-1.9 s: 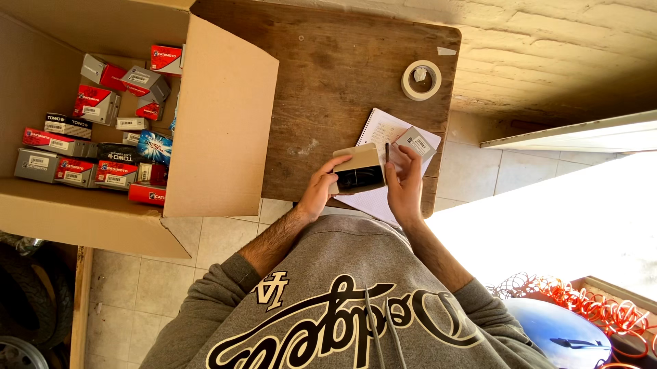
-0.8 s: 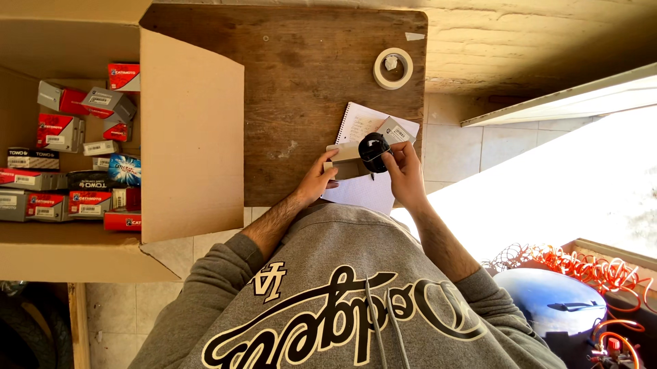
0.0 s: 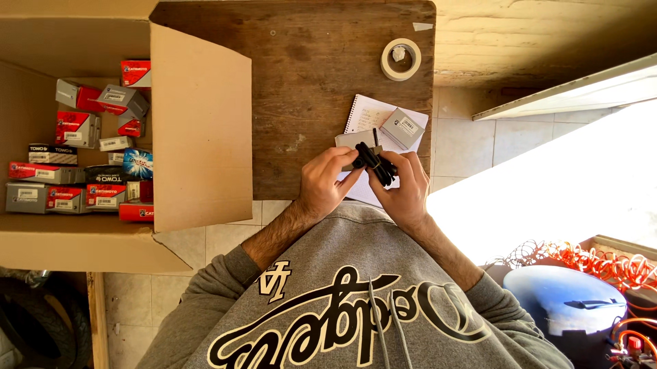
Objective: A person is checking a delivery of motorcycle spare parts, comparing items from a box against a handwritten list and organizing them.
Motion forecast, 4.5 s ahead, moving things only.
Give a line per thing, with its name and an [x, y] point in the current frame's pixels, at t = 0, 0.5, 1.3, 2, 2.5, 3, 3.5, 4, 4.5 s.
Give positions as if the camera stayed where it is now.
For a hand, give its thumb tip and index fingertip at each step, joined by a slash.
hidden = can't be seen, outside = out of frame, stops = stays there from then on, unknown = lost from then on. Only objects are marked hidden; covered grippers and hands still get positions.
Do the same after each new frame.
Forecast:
gray and red parts box with flap lid: [355, 145] [355, 145] [355, 145] [355, 145] [355, 145] [355, 145] [355, 145] [356, 152] [350, 157]
black motorcycle part with coiled cable: [375, 164] [366, 170] [361, 196] [360, 185] [358, 177] [360, 179] [387, 172] [372, 168] [346, 168]
left hand: [365, 165]/[358, 154] [359, 173]/[354, 155] [353, 171]/[348, 168] [367, 206]/[368, 176] [354, 188]/[358, 164] [344, 196]/[355, 176] [370, 176]/[371, 152] [343, 164]/[335, 165] [335, 170]/[343, 165]
right hand: [371, 167]/[383, 152] [372, 169]/[367, 153] [370, 180]/[351, 188] [379, 169]/[348, 187] [375, 179]/[354, 177] [356, 198]/[367, 187] [384, 161]/[387, 156] [361, 181]/[371, 148] [347, 181]/[343, 158]

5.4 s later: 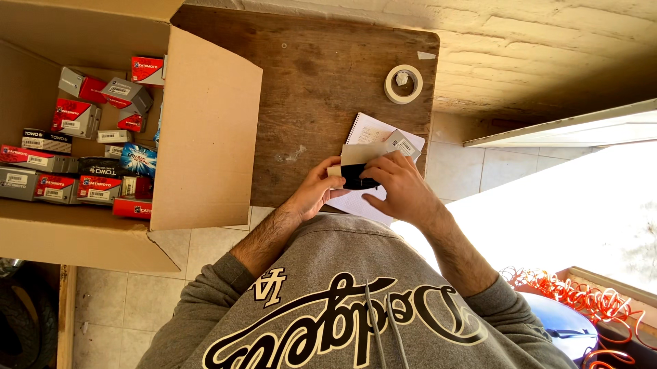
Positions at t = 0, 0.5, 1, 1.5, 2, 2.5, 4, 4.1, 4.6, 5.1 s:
gray and red parts box with flap lid: [356, 168] [357, 178] [355, 174] [358, 175] [352, 188] [349, 196] [353, 195] [355, 192] [338, 184] [307, 198]
gray and red parts box with barcode: [402, 146] [402, 146] [402, 146] [402, 146] [402, 146] [402, 146] [398, 149] [397, 151] [403, 162] [305, 217]
left hand: [345, 181]/[348, 161] [345, 190]/[349, 170] [337, 187]/[343, 169] [312, 158]/[347, 155] [346, 182]/[346, 168] [334, 169]/[345, 174] [355, 178]/[355, 175] [352, 179]/[356, 174] [328, 155]/[337, 172] [299, 175]/[322, 193]
right hand: [366, 197]/[365, 178] [374, 201]/[369, 189] [365, 195]/[365, 179] [383, 175]/[373, 154] [374, 180]/[361, 169] [363, 186]/[358, 177] [394, 158]/[423, 143] [388, 165]/[410, 147] [393, 179]/[419, 155] [302, 239]/[311, 199]

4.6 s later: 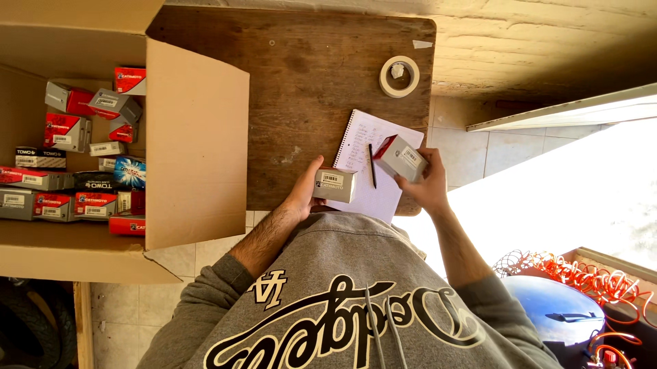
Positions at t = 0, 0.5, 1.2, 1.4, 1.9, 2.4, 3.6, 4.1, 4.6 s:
gray and red parts box with flap lid: [335, 186] [303, 204] [240, 302] [215, 323] outside hidden outside outside outside
gray and red parts box with barcode: [400, 160] [298, 228] [254, 309] [228, 330] outside outside outside outside outside
left hand: [323, 157]/[333, 172] [293, 182]/[318, 197] [254, 314]/[241, 297] [226, 338]/[214, 321] outside outside outside outside outside
right hand: [391, 179]/[417, 152] [299, 248]/[305, 208] [251, 313]/[238, 286] [225, 329]/[219, 313] outside outside outside outside outside

